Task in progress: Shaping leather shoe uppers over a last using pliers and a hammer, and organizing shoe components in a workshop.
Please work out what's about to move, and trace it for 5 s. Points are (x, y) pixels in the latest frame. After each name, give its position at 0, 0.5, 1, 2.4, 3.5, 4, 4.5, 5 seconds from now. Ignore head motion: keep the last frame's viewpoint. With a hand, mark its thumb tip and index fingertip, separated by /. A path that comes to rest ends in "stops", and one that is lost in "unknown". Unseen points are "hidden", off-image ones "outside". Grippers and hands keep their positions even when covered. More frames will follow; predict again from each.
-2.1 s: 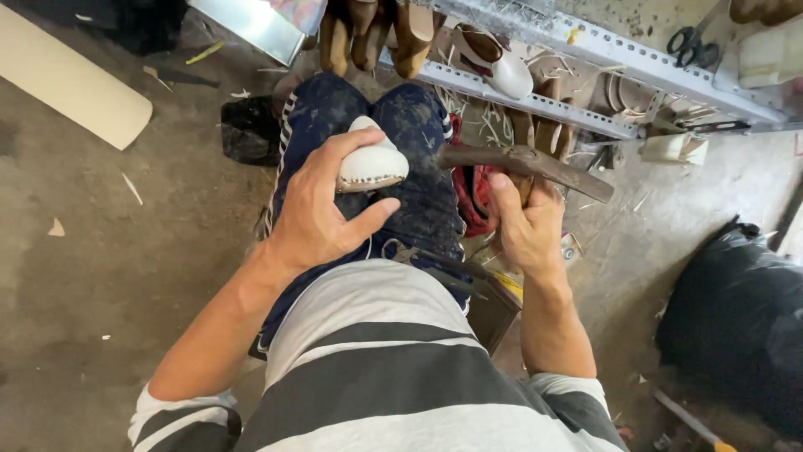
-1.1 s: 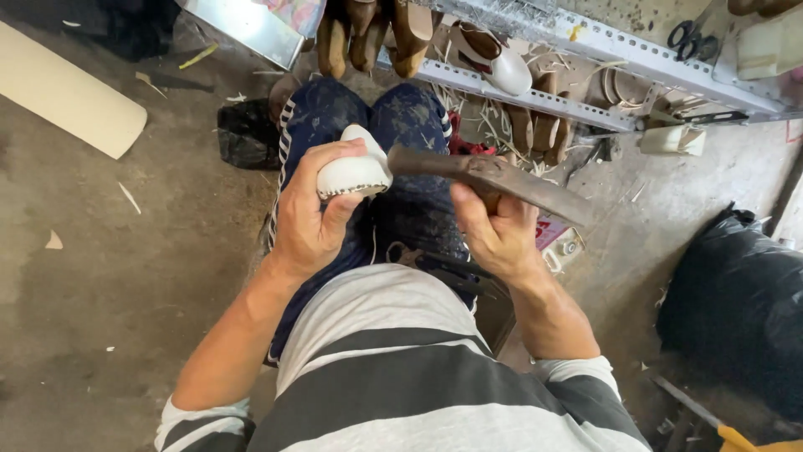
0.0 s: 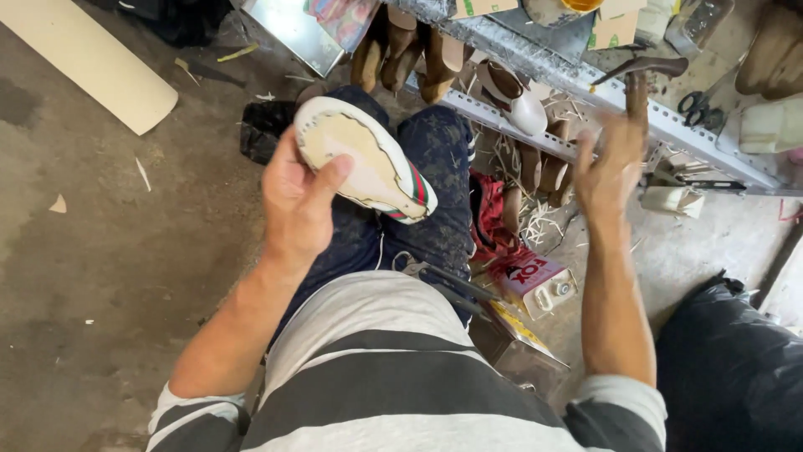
white slip-on shoe with red-green stripe: (364, 157) (281, 136) (291, 142) (332, 150) (347, 142) (333, 145) (422, 196) (389, 186)
dark metal pincers: (439, 279) (430, 273) (380, 231) (731, 136) (392, 207) (631, 146) (531, 212) (450, 266)
left hand: (345, 160)/(326, 123) (277, 142)/(237, 98) (298, 157)/(251, 107) (291, 155)/(318, 79) (331, 160)/(356, 84) (327, 155)/(316, 106) (399, 176)/(423, 124) (347, 160)/(408, 157)
right hand: (583, 141)/(591, 121) (432, 278)/(430, 274) (387, 241)/(375, 232) (710, 130)/(731, 104) (397, 235)/(392, 214) (619, 165)/(612, 159) (460, 264)/(429, 219) (499, 142)/(509, 131)

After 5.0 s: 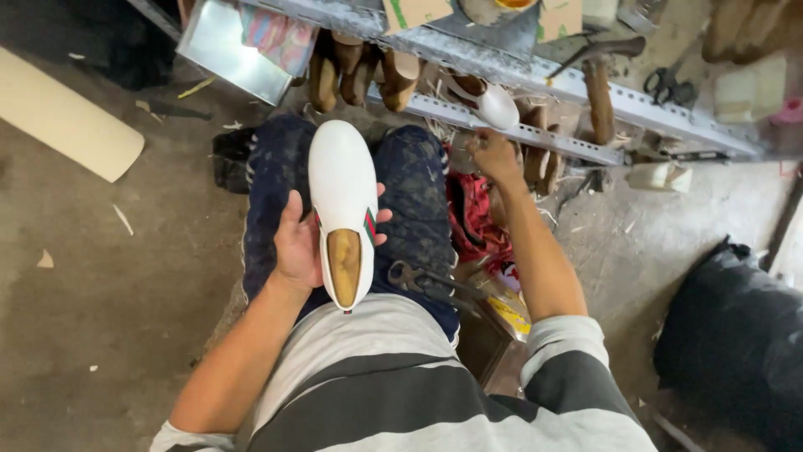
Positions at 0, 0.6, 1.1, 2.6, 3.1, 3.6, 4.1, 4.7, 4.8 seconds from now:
white slip-on shoe with red-green stripe: (343, 211) (357, 194) (383, 215) (353, 226) (348, 227) (345, 215) (624, 52) outside outside
white slip-on shoe with red-green stripe: (484, 98) (519, 127) (566, 167) hidden outside outside stops
left hand: (293, 192)/(359, 177) (304, 173)/(369, 161) (377, 214)/(373, 178) (340, 248)/(330, 195) (338, 249)/(329, 195) (342, 242)/(324, 182) (405, 257)/(398, 171) (329, 214)/(323, 173) (331, 215)/(326, 175)
right hand: (467, 140)/(476, 127) (457, 112)/(469, 107) (532, 194)/(551, 146) unknown

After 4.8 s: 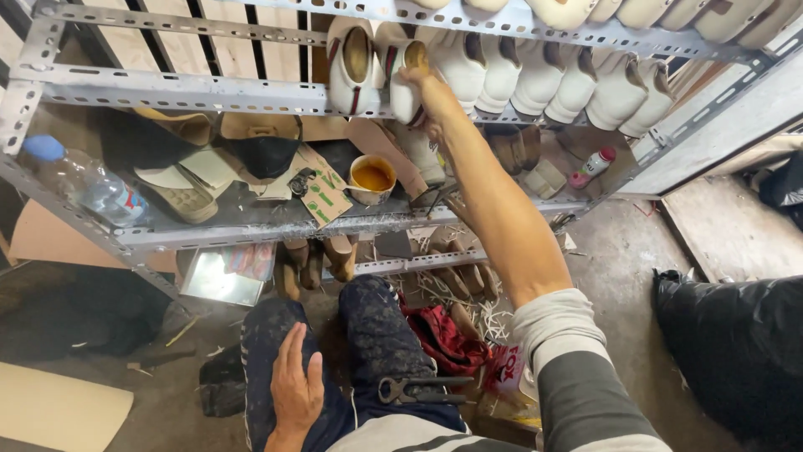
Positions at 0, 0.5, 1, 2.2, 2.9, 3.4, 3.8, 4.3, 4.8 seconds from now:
white slip-on shoe with red-green stripe: (401, 73) (388, 76) (335, 96) stops
black leather shoe upper with cream lining: (260, 143) (260, 143) (251, 143) (319, 433) (315, 448) (330, 433) (374, 365) (341, 320) (341, 320)
black wristwatch: (300, 181) (300, 181) (300, 181) (300, 181) (300, 181) (300, 181) (300, 181) (300, 181) (297, 336)
left hand: (316, 353)/(304, 326) (312, 354)/(297, 328) (323, 343)/(310, 317) (347, 382)/(345, 417) (344, 412)/(336, 438) (338, 417)/(327, 436) (336, 404)/(327, 417) (272, 352)/(276, 351) (287, 352)/(275, 335)
right hand: (401, 72)/(413, 67) (396, 74)/(418, 56) (270, 149)/(266, 132) (370, 397)/(360, 333) (373, 363)/(365, 316) (354, 354)/(347, 350) (324, 222)/(323, 212) (293, 184)/(289, 175) (279, 302)/(265, 306)

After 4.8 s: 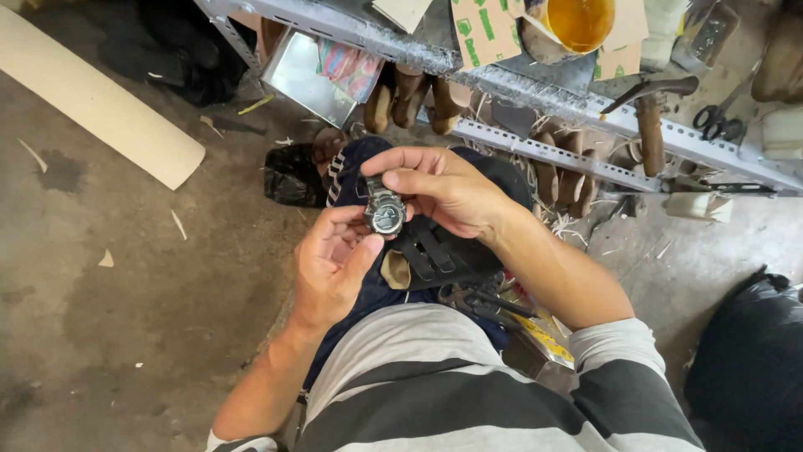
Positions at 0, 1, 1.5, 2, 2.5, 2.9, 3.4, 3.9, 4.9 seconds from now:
black leather shoe upper with cream lining: (458, 239) (458, 239) (447, 221) (455, 221) (320, 274) (400, 383) (401, 351) (401, 388) (416, 371)
black wristwatch: (385, 212) (397, 154) (386, 51) outside stops
left hand: (374, 239)/(364, 209) (373, 241)/(363, 207) (396, 265)/(388, 233) (386, 252)/(391, 224) (395, 271)/(381, 234) (401, 292)/(395, 267) (390, 309)/(387, 300) (391, 321)/(382, 321) (402, 318)/(379, 317)
right hand: (385, 178)/(365, 169) (406, 120)/(392, 106) unknown

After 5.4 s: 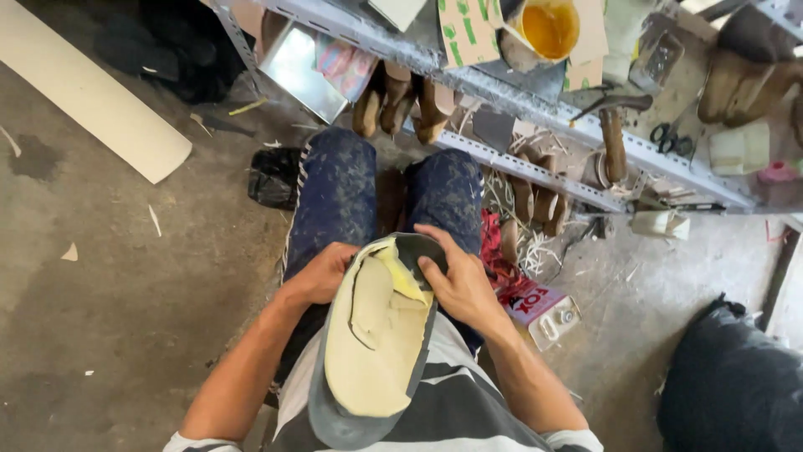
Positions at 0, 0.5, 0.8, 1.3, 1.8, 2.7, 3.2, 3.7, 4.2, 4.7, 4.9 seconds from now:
black leather shoe upper with cream lining: (374, 333) (349, 260) (356, 258) (367, 276) (345, 285) stops
shiny metal tin tray: (319, 72) (314, 73) (305, 68) (192, 154) (401, 171) (400, 176) (394, 179) stops
pink and yellow plastic wrapper: (345, 65) (345, 65) (331, 59) (241, 168) (440, 194) (435, 183) (410, 169) (414, 179) (411, 179) stops
left hand: (378, 266)/(379, 266) (306, 88)/(257, 94) (291, 92)/(277, 91) (158, 221)/(154, 189) (433, 264)/(436, 230) (381, 165)/(375, 166) (384, 183)/(387, 164) (379, 212)/(402, 180) (384, 212)/(397, 182) (389, 215)/(397, 185) (398, 219)/(399, 188)
right hand: (425, 262)/(420, 228) (416, 254)/(423, 218) (419, 261)/(425, 222) (432, 238)/(430, 207) (496, 229)/(510, 190) (500, 172)/(511, 151) (470, 212)/(467, 201) (479, 161)/(474, 145) (457, 150)/(463, 154) (454, 157)/(459, 159) (444, 164)/(447, 164)

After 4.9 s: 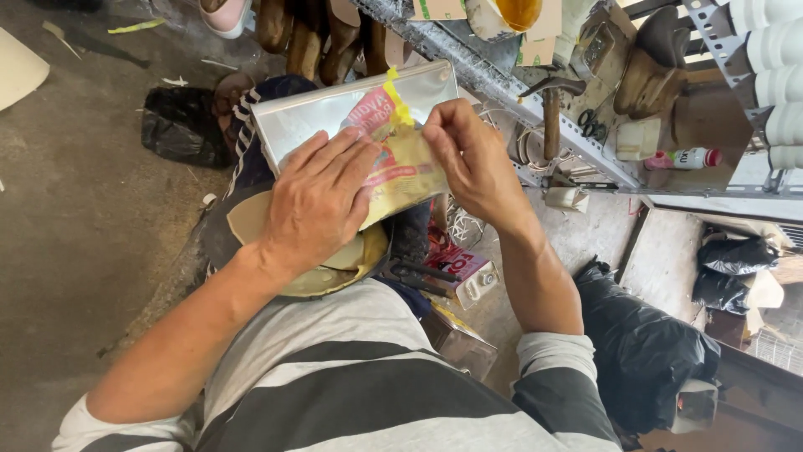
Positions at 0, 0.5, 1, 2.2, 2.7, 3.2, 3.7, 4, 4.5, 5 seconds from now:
shiny metal tin tray: (355, 142) (352, 141) (365, 140) (348, 131) (349, 135) (347, 138) (361, 145) (361, 141) (367, 139) (407, 124)
pink and yellow plastic wrapper: (386, 144) (369, 117) (379, 111) (379, 87) (383, 93) (375, 97) (381, 111) (374, 117) (368, 124) (419, 134)
cream half-round stiffener piece: hidden hidden hidden hidden hidden hidden (377, 204) (379, 198) (641, 162) (435, 242)
left hand: (372, 188)/(377, 152) (368, 169)/(359, 153) (371, 154)/(351, 148) (370, 129)/(352, 135) (372, 133)/(357, 137) (364, 143)/(356, 141) (364, 154)/(360, 150) (367, 161)/(364, 145) (368, 165)/(352, 147) (416, 183)/(402, 182)
right hand: (427, 130)/(429, 130) (409, 117)/(397, 83) (386, 204)/(382, 198) (371, 184)/(380, 193) (379, 185)/(373, 194) (391, 181)/(391, 182) (369, 216)/(378, 190) (394, 188)/(396, 187) (653, 188)/(645, 185) (403, 271)/(412, 247)

